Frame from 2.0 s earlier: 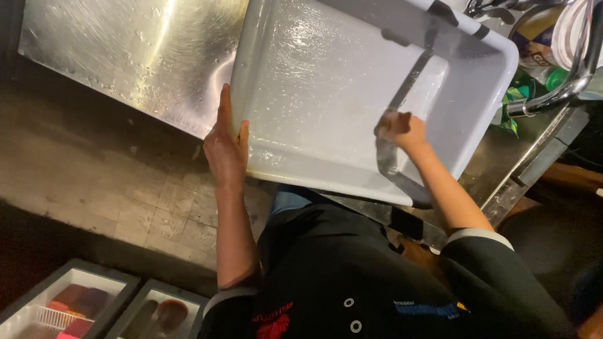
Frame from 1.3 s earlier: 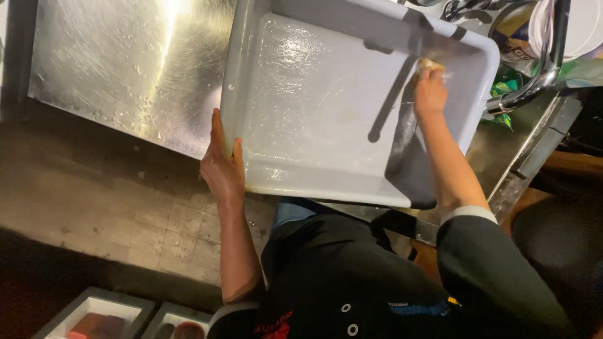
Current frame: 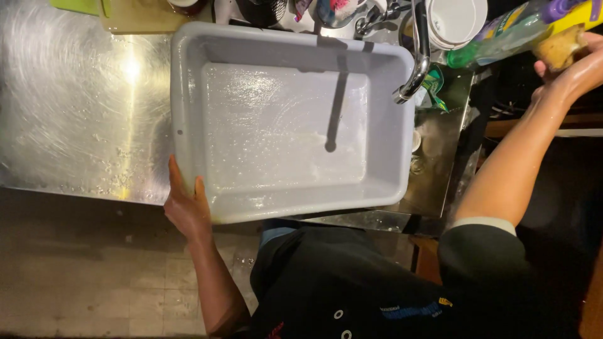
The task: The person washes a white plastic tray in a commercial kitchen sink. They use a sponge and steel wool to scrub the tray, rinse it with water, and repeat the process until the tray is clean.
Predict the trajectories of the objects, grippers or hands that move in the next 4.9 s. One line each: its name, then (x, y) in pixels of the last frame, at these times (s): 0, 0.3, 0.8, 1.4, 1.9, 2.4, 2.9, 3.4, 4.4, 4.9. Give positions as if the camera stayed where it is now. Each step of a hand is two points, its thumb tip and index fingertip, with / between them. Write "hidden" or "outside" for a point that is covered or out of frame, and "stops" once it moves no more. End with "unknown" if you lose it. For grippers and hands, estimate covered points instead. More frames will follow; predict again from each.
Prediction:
white plastic tray: (290, 122) (291, 119) (285, 116) (287, 120) (293, 113) (291, 115) (293, 112) (289, 113) (285, 109) (283, 114)
yellow sponge: (560, 47) (573, 19) (564, 30) (408, 78) (302, 106) (302, 106) (307, 114) (268, 172) stops
steel wool scrubber: hidden hidden hidden hidden hidden (369, 99) (305, 96) (331, 78) (299, 154) (317, 94)
right hand: (588, 38)/(579, 34) outside/(584, 4) (594, 2)/(568, 16) (448, 57)/(426, 60) (441, 21)/(435, 12) (365, 86)/(378, 91) (304, 103)/(306, 98) (321, 80)/(330, 78) (303, 152)/(303, 152) (317, 107)/(320, 111)

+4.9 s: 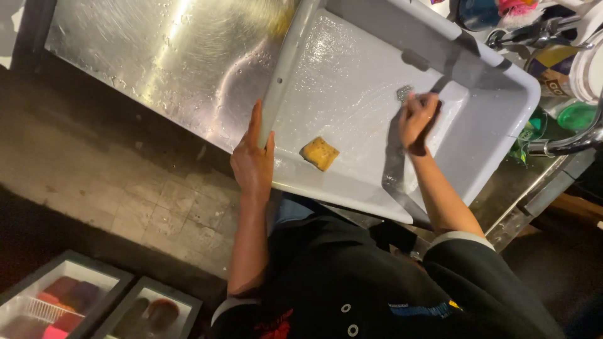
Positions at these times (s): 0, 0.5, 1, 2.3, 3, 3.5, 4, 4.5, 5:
white plastic tray: (391, 111) (392, 108) (382, 112) (390, 98) (381, 92) (382, 85) (385, 94) (384, 96) (387, 102)
steel wool scrubber: (406, 95) (360, 121) (420, 132) (452, 85) (459, 79) (305, 54) (305, 65) (283, 147) (291, 100)
left hand: (273, 133)/(259, 102) (272, 133)/(260, 102) (271, 136)/(257, 104) (275, 133)/(264, 99) (262, 138)/(252, 102) (261, 133)/(251, 97) (266, 133)/(257, 93) (277, 127)/(257, 102) (261, 131)/(258, 144)
right hand: (399, 109)/(400, 113) (361, 130)/(366, 133) (405, 126)/(409, 131) (431, 93)/(438, 87) (451, 82)/(465, 70) (318, 57)/(312, 42) (304, 70)/(302, 67) (279, 153)/(282, 151) (278, 105)/(283, 106)

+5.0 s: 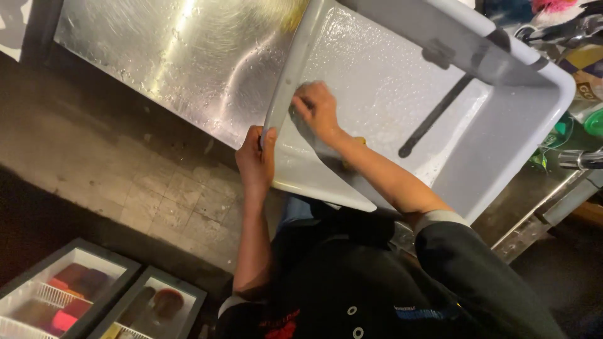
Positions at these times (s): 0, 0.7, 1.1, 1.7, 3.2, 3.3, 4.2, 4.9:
white plastic tray: (407, 99) (398, 97) (399, 98) (407, 109) (415, 117) (410, 118) (411, 114) (400, 102)
steel wool scrubber: (303, 94) (357, 160) (359, 163) (352, 168) (301, 31) (331, 43) (497, 106) (391, 114)
left hand: (272, 128)/(269, 141) (283, 128)/(265, 139) (282, 127)/(263, 137) (280, 133)/(261, 133) (257, 131)/(261, 151) (260, 130)/(262, 152) (280, 132)/(266, 152) (266, 132)/(258, 150)
right hand: (289, 100)/(295, 100) (353, 168)/(358, 170) (350, 167)/(355, 168) (356, 179)/(357, 178) (272, 65)/(278, 69) unknown

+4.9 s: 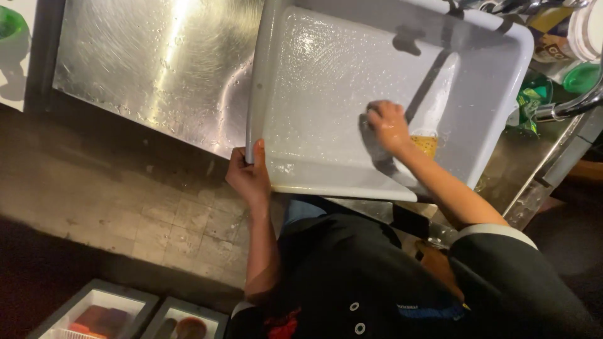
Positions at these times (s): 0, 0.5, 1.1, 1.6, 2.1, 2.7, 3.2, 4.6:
white plastic tray: (379, 94) (374, 96) (375, 96) (375, 90) (367, 88) (366, 86) (368, 88) (367, 104)
yellow sponge: (424, 146) (370, 146) (360, 135) (311, 109) (357, 57) stops
steel wool scrubber: (375, 109) (374, 126) (359, 112) (313, 85) (319, 129) (419, 102) (313, 153) (364, 171)
left hand: (260, 141)/(254, 159) (259, 142)/(252, 160) (255, 143)/(250, 160) (254, 141)/(247, 160) (255, 142)/(247, 160) (265, 147)/(249, 159) (257, 153)/(245, 162) (247, 150)/(237, 172)
right hand: (366, 117)/(365, 114) (360, 157)/(379, 120) (376, 121)/(372, 112) (305, 99)/(323, 88) (333, 132)/(331, 124) (408, 109)/(419, 104) (324, 164)/(318, 162) (366, 176)/(366, 174)

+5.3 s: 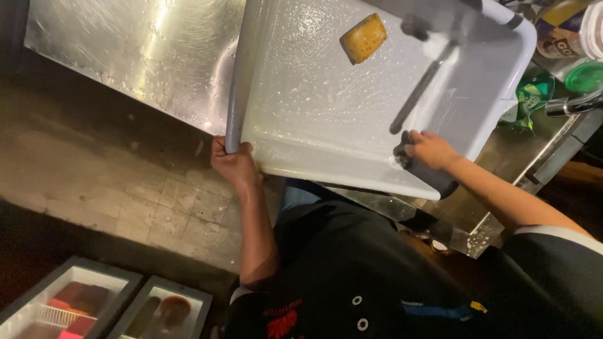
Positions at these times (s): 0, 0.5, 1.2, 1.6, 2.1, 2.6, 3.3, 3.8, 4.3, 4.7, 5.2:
white plastic tray: (372, 80) (371, 77) (380, 82) (377, 89) (379, 76) (375, 80) (384, 64) (380, 65) (376, 59) (375, 63) (372, 64)
steel wool scrubber: (405, 151) (421, 119) (363, 154) (399, 162) (423, 70) (416, 66) (387, 4) outside (454, 36) (462, 63) (492, 84)
left hand: (249, 145)/(236, 147) (248, 144)/(234, 145) (259, 149)/(239, 146) (256, 149)/(238, 139) (251, 144)/(241, 124) (246, 142)/(236, 122) (245, 118)/(238, 128) (247, 122)/(238, 113) (245, 121)/(237, 121) (245, 115)/(236, 129) (248, 115)/(233, 136)
right hand: (413, 147)/(413, 147) (422, 127)/(424, 124) (358, 160)/(360, 156) (403, 167)/(404, 163) (403, 95)/(415, 75) (405, 91)/(416, 67) (387, 28)/outside (420, 6)/(420, 6) (432, 50)/(443, 44) (451, 69)/(452, 66) (486, 100)/(489, 84)

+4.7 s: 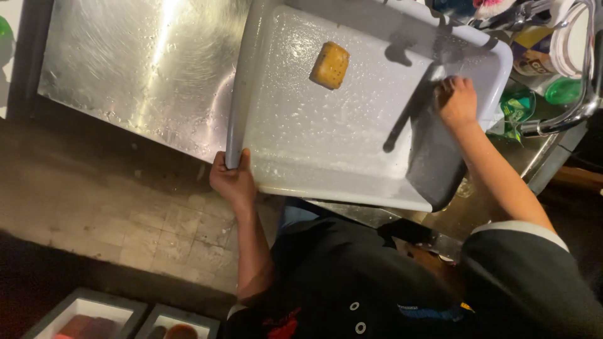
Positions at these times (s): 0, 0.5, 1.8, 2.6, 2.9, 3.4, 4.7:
white plastic tray: (363, 99) (360, 102) (367, 123) (367, 121) (372, 120) (372, 118) (377, 103)
steel wool scrubber: (445, 89) (474, 109) (361, 189) (358, 137) (343, 154) (370, 167) (284, 81)
left hand: (246, 152)/(238, 167) (249, 154)/(236, 174) (255, 161)/(239, 172) (252, 162)/(244, 172) (251, 164)/(243, 171) (254, 160)/(245, 166) (252, 161)/(238, 125)
right hand: (435, 96)/(436, 92) (470, 124)/(471, 109) (363, 197)/(363, 194) (363, 137)/(368, 138) (338, 157)/(347, 158) (369, 174)/(380, 168) (285, 87)/(284, 88)

